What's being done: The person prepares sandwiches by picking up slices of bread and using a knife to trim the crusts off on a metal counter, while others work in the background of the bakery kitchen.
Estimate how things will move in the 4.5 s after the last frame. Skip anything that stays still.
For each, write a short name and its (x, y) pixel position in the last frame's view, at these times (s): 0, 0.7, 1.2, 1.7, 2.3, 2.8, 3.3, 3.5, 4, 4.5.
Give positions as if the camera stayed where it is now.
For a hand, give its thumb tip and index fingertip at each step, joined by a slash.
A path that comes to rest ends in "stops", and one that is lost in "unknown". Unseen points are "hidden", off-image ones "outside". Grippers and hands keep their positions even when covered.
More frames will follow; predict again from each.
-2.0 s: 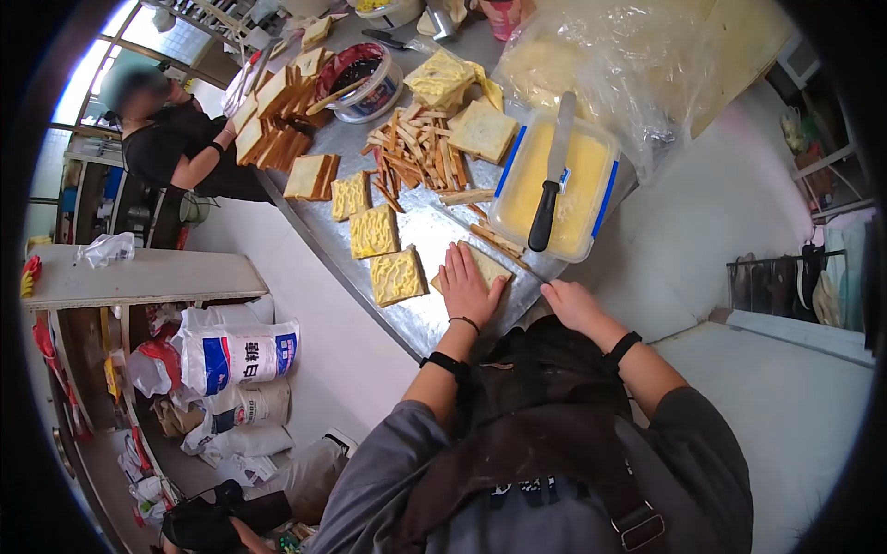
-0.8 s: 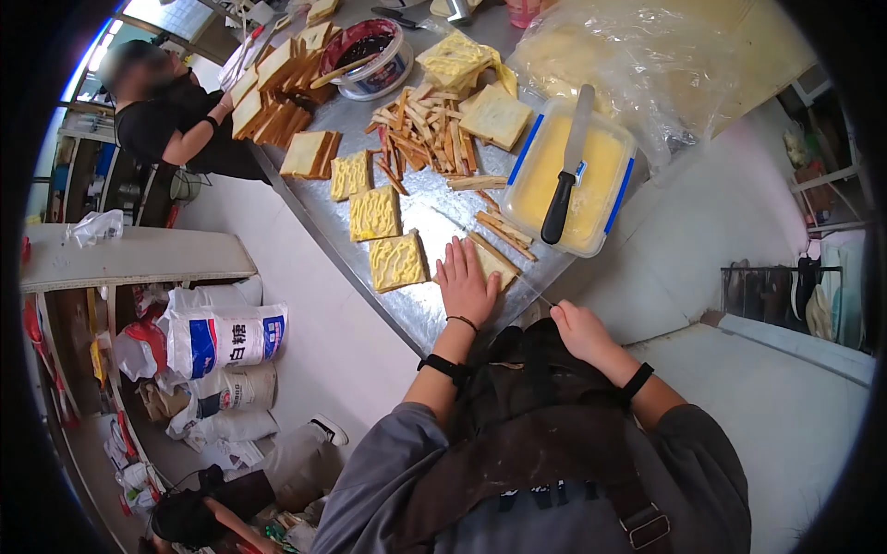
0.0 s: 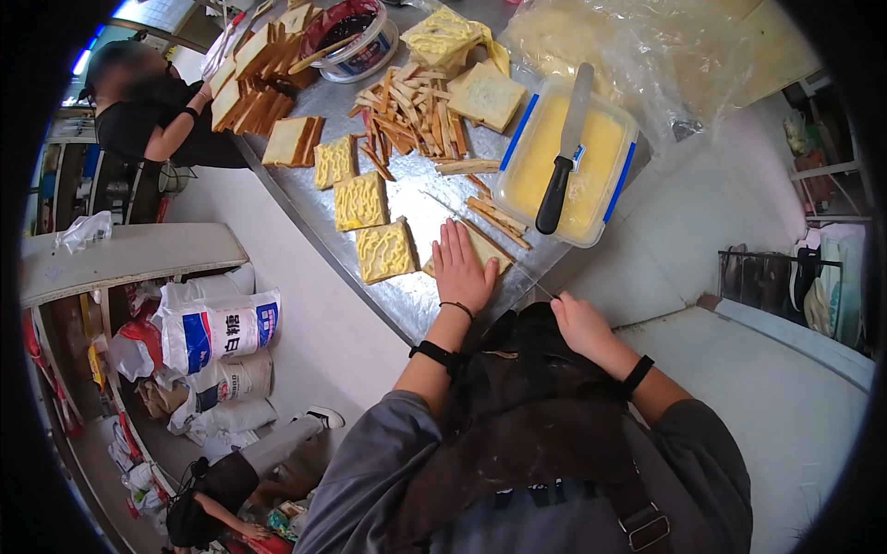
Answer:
long serrated bread knife: (499, 251) (485, 237) (483, 233) (519, 245) (518, 264) (498, 242) stops
right hand: (554, 302)/(563, 311) (539, 291)/(549, 299) (539, 285)/(550, 293) (553, 282)/(560, 293) (557, 298)/(565, 311) (551, 294)/(560, 305) (547, 293)/(557, 302) (553, 299)/(562, 310) stops

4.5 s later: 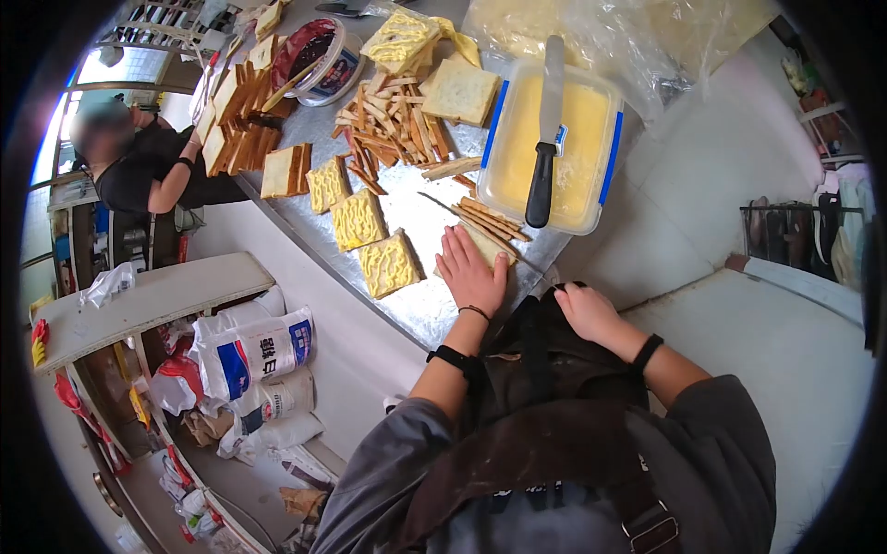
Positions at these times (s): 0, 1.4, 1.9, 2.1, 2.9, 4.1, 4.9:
long serrated bread knife: (499, 242) (513, 254) (518, 254) (519, 254) (515, 255) (542, 264) (500, 228)
right hand: (556, 292)/(570, 302) (577, 289)/(590, 298) (585, 282)/(596, 292) (587, 284)/(598, 293) (587, 288)/(597, 299) (624, 298)/(633, 309) (574, 280)/(582, 296)

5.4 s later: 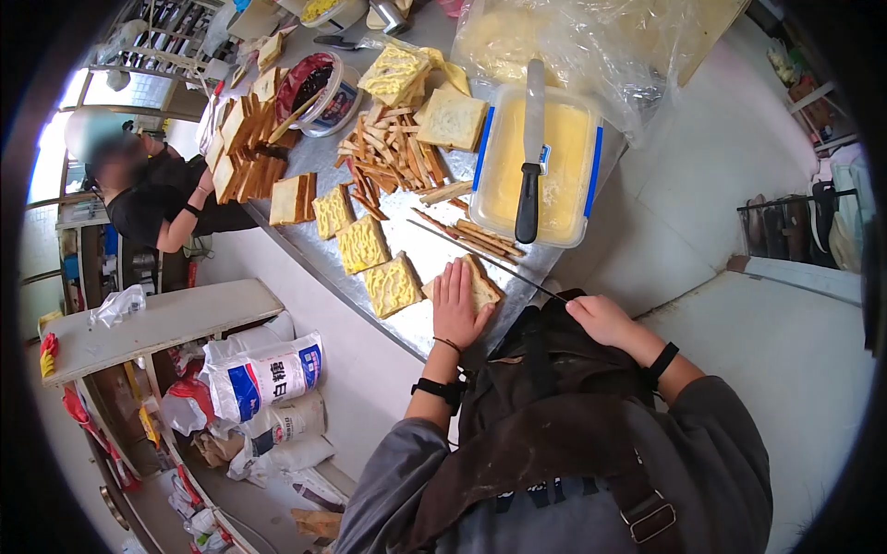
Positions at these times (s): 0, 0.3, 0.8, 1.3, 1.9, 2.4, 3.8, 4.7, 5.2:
long serrated bread knife: (496, 262) (503, 267) (494, 269) (492, 267) (481, 265) (473, 258) (519, 231) (474, 235) (495, 254)
white bread sandwich: (463, 287) (466, 280) (470, 279) (473, 278) (468, 276) (469, 278) (450, 281) (445, 127) (445, 127)
left hand: (490, 301)/(459, 264) (493, 281)/(454, 257) unknown
right hand: (568, 305)/(578, 317) (565, 305)/(577, 316) (557, 306)/(571, 317) (553, 306)/(568, 319) (546, 302)/(564, 311) (538, 297)/(555, 308) (576, 264)/(590, 278) (553, 287)/(569, 306) (544, 345)/(550, 370)

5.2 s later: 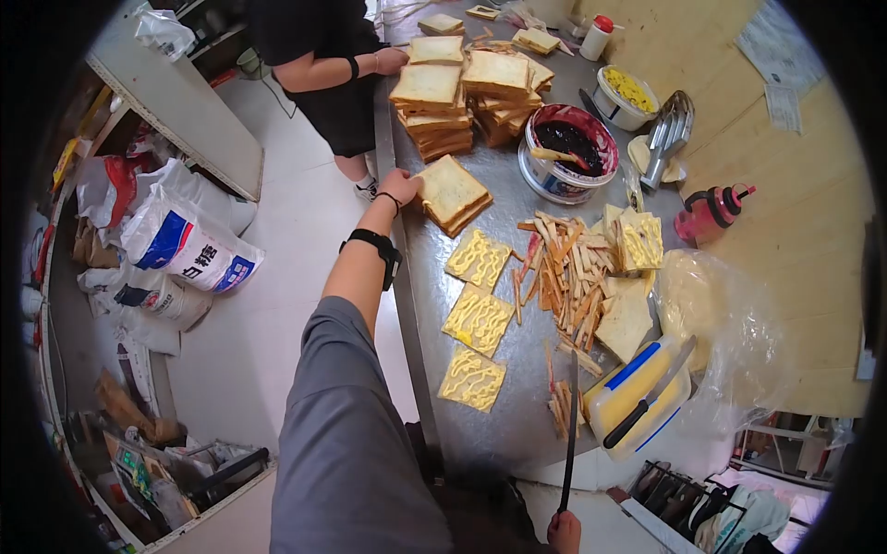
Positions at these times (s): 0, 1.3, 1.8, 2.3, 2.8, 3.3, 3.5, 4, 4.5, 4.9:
long serrated bread knife: (572, 429) (560, 402) (584, 444) (572, 457) (554, 445) (548, 441) (551, 443) (559, 451) (565, 447) (575, 444)
crusted bread slice with filling marks: (449, 188) (444, 465) (515, 453) (530, 445) (523, 426) (522, 427) (522, 429) stops
left hand: (420, 179)/(407, 177) (401, 498)/(434, 453) (507, 463)/(508, 442) (515, 464)/(516, 435) (533, 442)/(535, 414) (535, 442)/(536, 413) unknown
right hand: (564, 511)/(555, 527) (581, 494)/(578, 490) (592, 485)/(585, 490) (586, 494)/(581, 501) (572, 490)/(566, 495) (568, 485)/(566, 491) (572, 489)/(570, 494) (572, 483)/(570, 489) (573, 496)/(569, 505) (557, 512)/(548, 522)

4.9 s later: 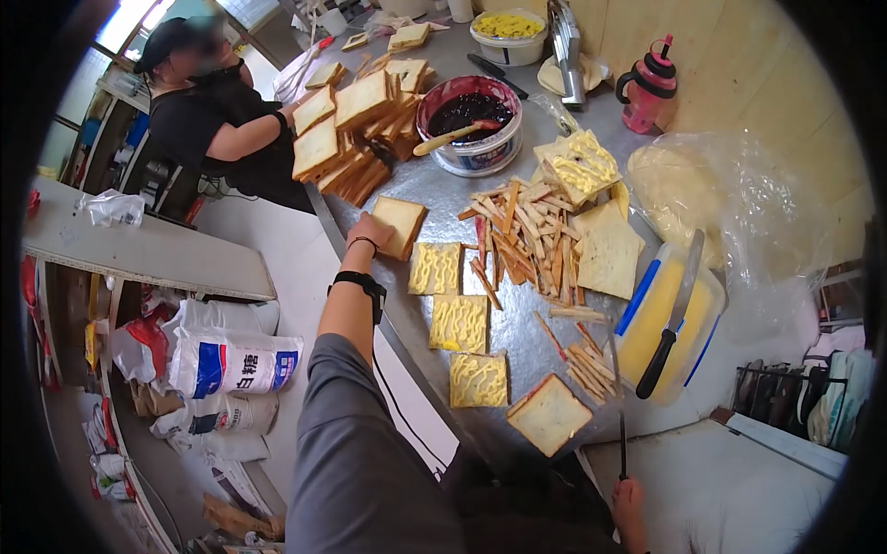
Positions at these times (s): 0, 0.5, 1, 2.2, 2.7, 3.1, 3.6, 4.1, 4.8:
long serrated bread knife: (619, 402) (628, 405) (602, 407) (615, 421) (602, 410) (598, 412) (603, 419) (594, 424) (583, 410)
crusted bread slice with filling marks: (550, 414) (550, 414) (550, 414) (569, 418) (563, 415) (562, 416) (565, 417) (562, 413) (560, 413)
plain crusted bread slice: (394, 226) (384, 228) (458, 395) (571, 431) (567, 424) (569, 423) (573, 425) (569, 420) (567, 420)
left hand: (394, 230)/(363, 217) (377, 229)/(361, 229) (439, 399)/(410, 359) (570, 461)/(549, 424) (558, 454)/(565, 414) (561, 453)/(568, 413) (569, 448)/(564, 410) (569, 422)/(560, 391) unknown
right hand: (622, 479)/(617, 493) (625, 482)/(620, 493) (626, 458)/(625, 463) (641, 454)/(638, 458) (636, 453)/(634, 460) (632, 455)/(630, 463) (636, 458)/(634, 466) (626, 463)/(626, 471) (620, 456)/(623, 466)

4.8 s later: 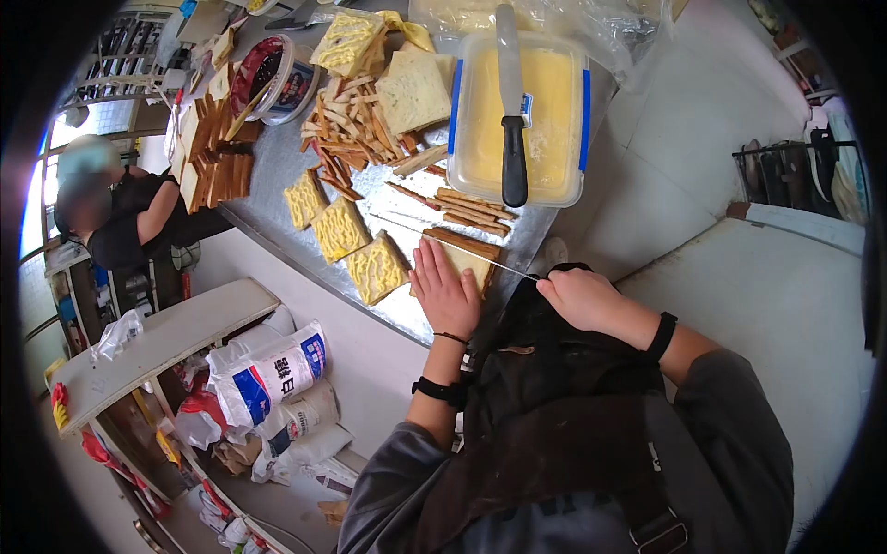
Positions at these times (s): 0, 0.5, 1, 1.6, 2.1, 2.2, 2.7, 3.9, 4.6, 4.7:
long serrated bread knife: (464, 251) (459, 249) (453, 243) (496, 261) (497, 259) (481, 250) (463, 243) (492, 238) (507, 243) (507, 239)
crusted bread slice with filling marks: (459, 265) (459, 265) (457, 262) (458, 264) (459, 265) (458, 265) (458, 268) (462, 272) (467, 288) (475, 294)
plain crusted bread slice: (454, 269) (453, 270) (451, 267) (452, 268) (453, 270) (453, 269) (454, 273) (455, 271) (462, 289) (472, 297)
right hand: (542, 287)/(563, 299) (535, 283)/(559, 297) (530, 276)/(550, 291) (564, 289)/(584, 303) (561, 287)/(580, 299) (551, 282)/(570, 296) (538, 274)/(557, 288) (547, 254)/(569, 269) (570, 258)/(592, 273) (572, 257)/(594, 272)

